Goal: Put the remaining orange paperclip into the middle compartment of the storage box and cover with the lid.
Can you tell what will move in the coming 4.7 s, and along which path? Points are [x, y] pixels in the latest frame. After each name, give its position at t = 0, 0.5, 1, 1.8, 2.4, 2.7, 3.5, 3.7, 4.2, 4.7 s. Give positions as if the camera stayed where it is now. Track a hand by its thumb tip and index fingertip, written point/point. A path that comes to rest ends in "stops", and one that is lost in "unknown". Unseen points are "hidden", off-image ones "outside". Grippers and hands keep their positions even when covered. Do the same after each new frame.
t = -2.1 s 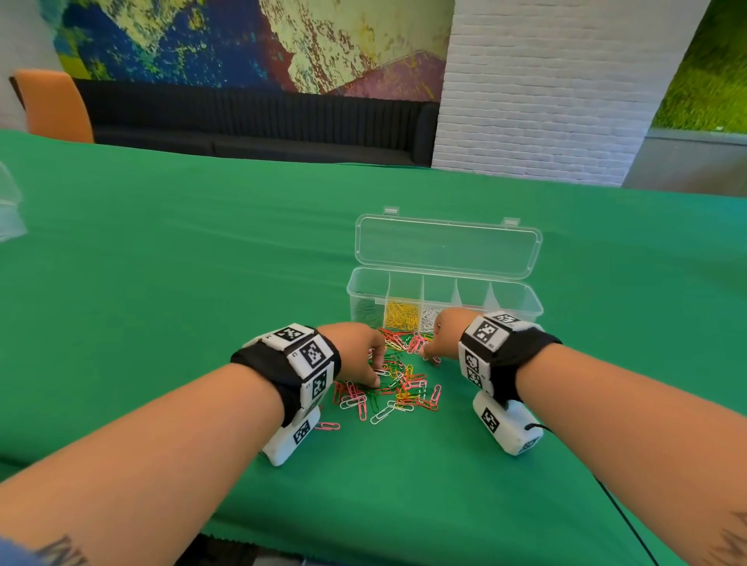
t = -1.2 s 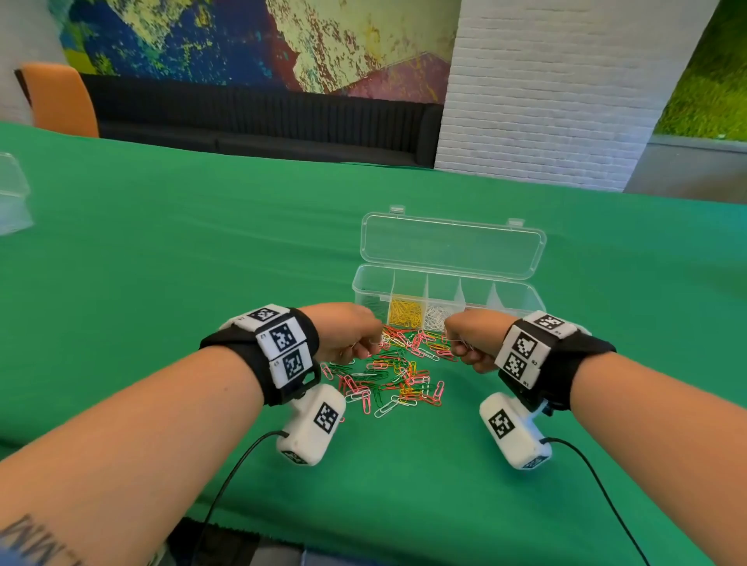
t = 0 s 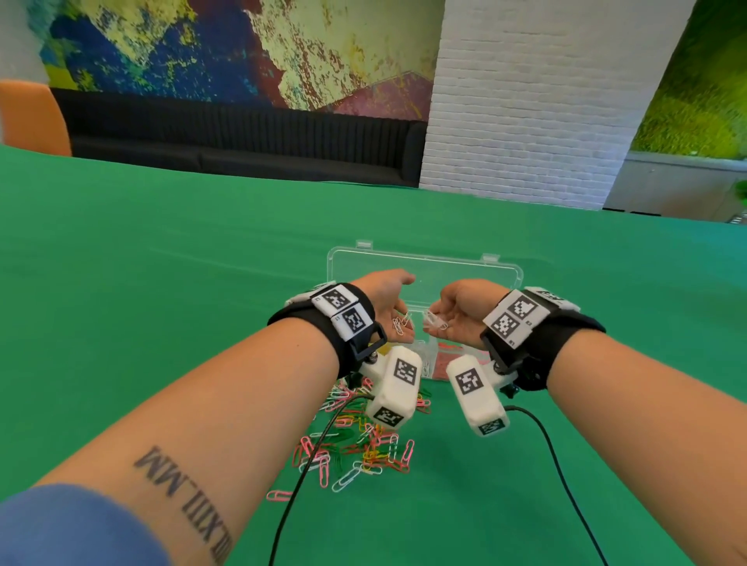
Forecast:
left hand: [414, 281]/[403, 317] [417, 280]/[421, 311] [386, 426]/[388, 423] [409, 444]/[399, 442] [408, 448]/[397, 448] [382, 423]/[380, 428] [312, 406]/[313, 420] [327, 370]/[317, 422] [305, 452]/[316, 437] [299, 430]/[304, 430]
right hand: [441, 316]/[434, 302] [443, 319]/[418, 313] [440, 403]/[420, 399] [436, 412]/[433, 414] [431, 423]/[443, 426] [431, 428]/[442, 428] [429, 414]/[426, 416] [444, 395]/[432, 399] [389, 432]/[383, 426] [401, 396]/[382, 411]

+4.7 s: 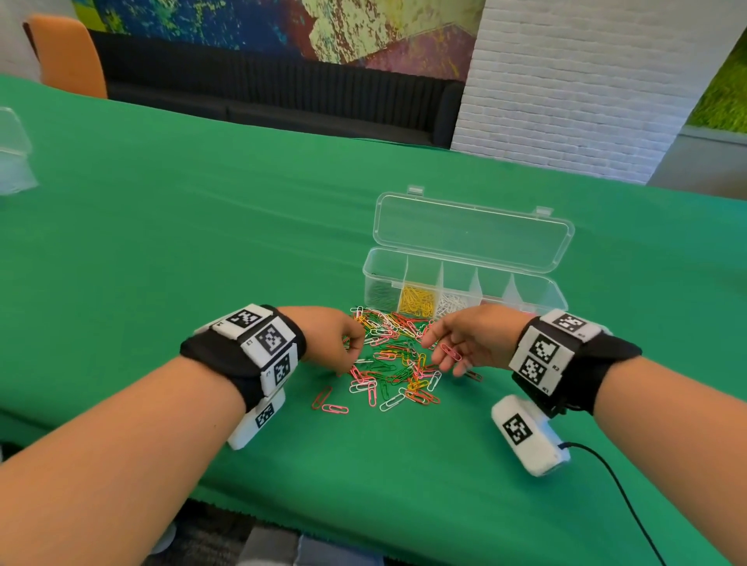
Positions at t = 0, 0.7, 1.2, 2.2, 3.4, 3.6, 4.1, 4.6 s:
left hand: [348, 358]/[353, 358] [358, 374]/[362, 368] [359, 347]/[352, 349] [355, 360]/[349, 361] [361, 377]/[368, 374] [363, 379]/[366, 377] [362, 347]/[355, 353] [326, 334]/[359, 345]
right hand: [444, 337]/[426, 348] [439, 363]/[438, 365] [431, 366]/[431, 362] [457, 335]/[443, 342] [414, 372]/[423, 367] [424, 371]/[430, 371] [440, 367]/[455, 365] [462, 336]/[440, 340]

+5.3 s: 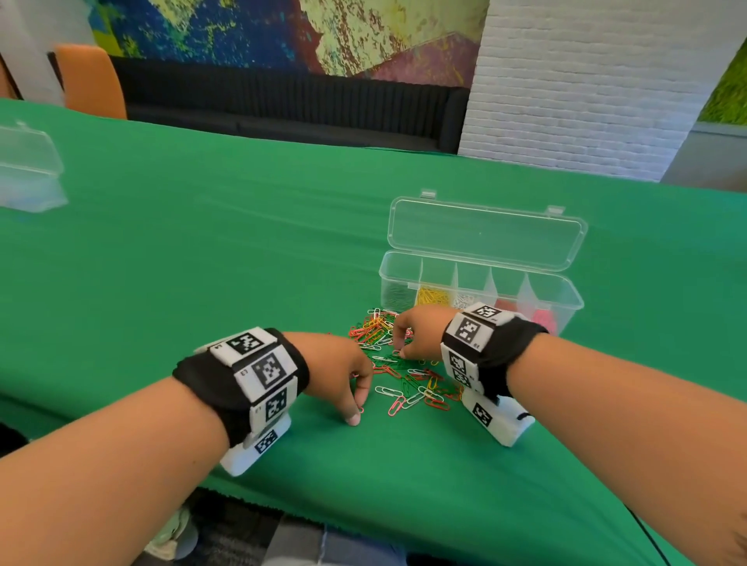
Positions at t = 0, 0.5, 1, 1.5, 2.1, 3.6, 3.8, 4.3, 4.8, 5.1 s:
left hand: [363, 420]/[362, 403] [350, 369]/[346, 375] [343, 329]/[353, 339] [347, 365]/[344, 349] [346, 342]/[341, 348] [372, 366]/[378, 356] [375, 363]/[379, 356] [375, 369]/[384, 362] [374, 354]/[369, 358] [356, 311]/[352, 321]
right hand: [401, 347]/[395, 346] [417, 326]/[422, 333] [427, 343]/[422, 357] [390, 409]/[382, 396] [391, 387]/[394, 391] [454, 328]/[455, 335] [439, 353]/[445, 357] [430, 350]/[433, 353] [436, 349]/[433, 351] [410, 335]/[398, 338]

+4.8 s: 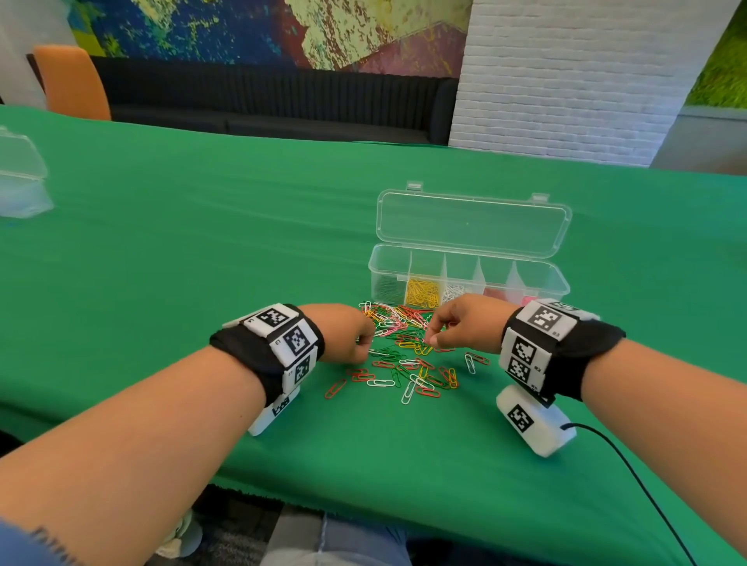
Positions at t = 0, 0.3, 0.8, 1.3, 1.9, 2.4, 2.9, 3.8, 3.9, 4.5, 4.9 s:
bunch of pink paperclips: hidden hidden [321, 327] [332, 331] [346, 335] hidden hidden hidden hidden hidden hidden
left hand: [366, 346]/[361, 351] [346, 304]/[342, 314] [326, 315]/[344, 310] [335, 329]/[354, 328] [355, 332]/[372, 331] [403, 317]/[383, 327] [435, 321]/[445, 322] [422, 323]/[422, 321] [425, 325]/[429, 324] [416, 327]/[428, 326] [428, 335]/[423, 332]
right hand: [426, 339]/[424, 341] [400, 326]/[389, 330] [387, 318]/[387, 324] [410, 320]/[417, 321] [454, 295]/[465, 306] [455, 306]/[477, 320] [463, 322]/[459, 324] [454, 334]/[454, 331] [460, 331]/[456, 332] [453, 340]/[450, 332] [455, 340]/[458, 340]

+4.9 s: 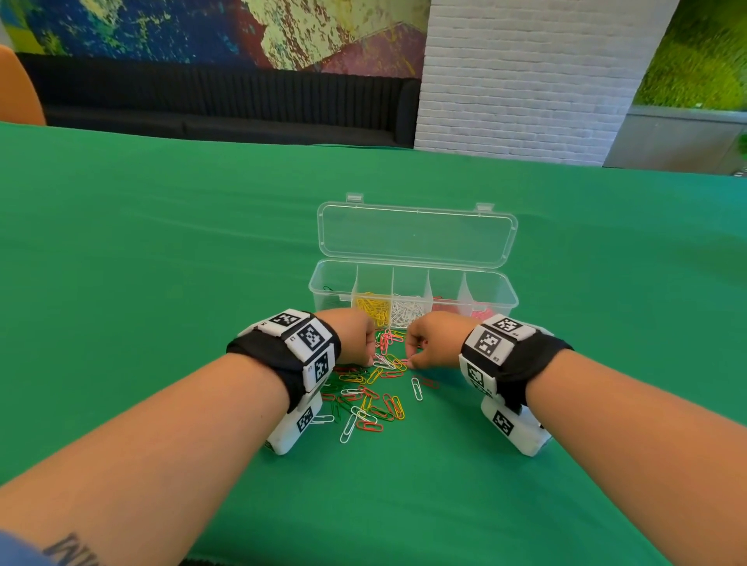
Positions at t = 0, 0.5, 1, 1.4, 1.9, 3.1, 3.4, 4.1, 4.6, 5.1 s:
bunch of pink paperclips: hidden hidden [372, 341] [447, 290] [472, 280] hidden hidden hidden hidden hidden
left hand: [375, 357]/[372, 352] [371, 354]/[365, 355] [375, 336]/[388, 327] [470, 269]/[467, 284] [499, 232]/[485, 268] [376, 395]/[365, 390] [367, 398]/[365, 390] [364, 403]/[361, 402] [337, 353]/[352, 352] [373, 367]/[361, 365]
right hand: [404, 360]/[408, 359] [411, 360]/[422, 362] [459, 318]/[465, 321] [504, 281]/[521, 283] [497, 273]/[500, 269] [405, 357]/[389, 354] [404, 360]/[397, 362] [407, 357]/[400, 362] [390, 370]/[397, 378] [399, 396]/[390, 387]

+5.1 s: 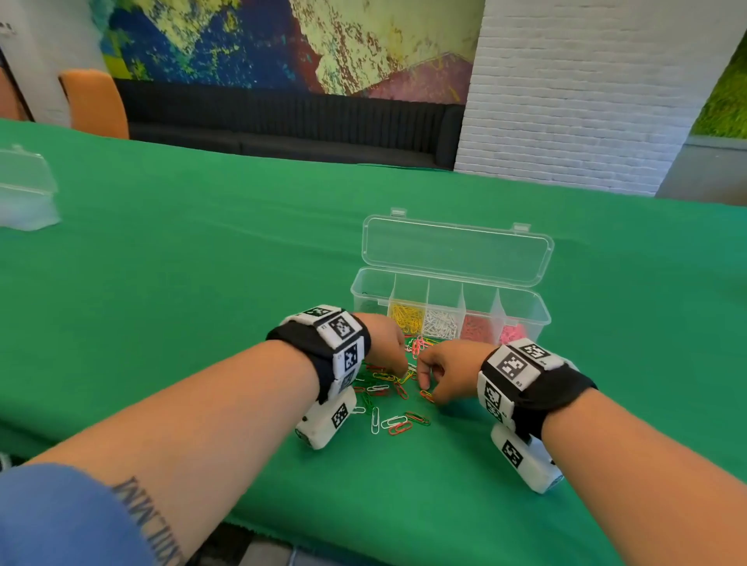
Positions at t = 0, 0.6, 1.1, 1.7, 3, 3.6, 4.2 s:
left hand: [406, 367]/[393, 365] [412, 381]/[397, 371] [368, 343]/[370, 343] [390, 376]/[399, 372] [362, 323]/[361, 321] [347, 328]/[336, 334] [336, 336]/[333, 339]
right hand: [428, 396]/[420, 387] [424, 400]/[430, 395] [434, 360]/[437, 360] [448, 335]/[434, 337] [438, 364]/[445, 364] [443, 337]/[444, 344] [427, 331]/[414, 343]

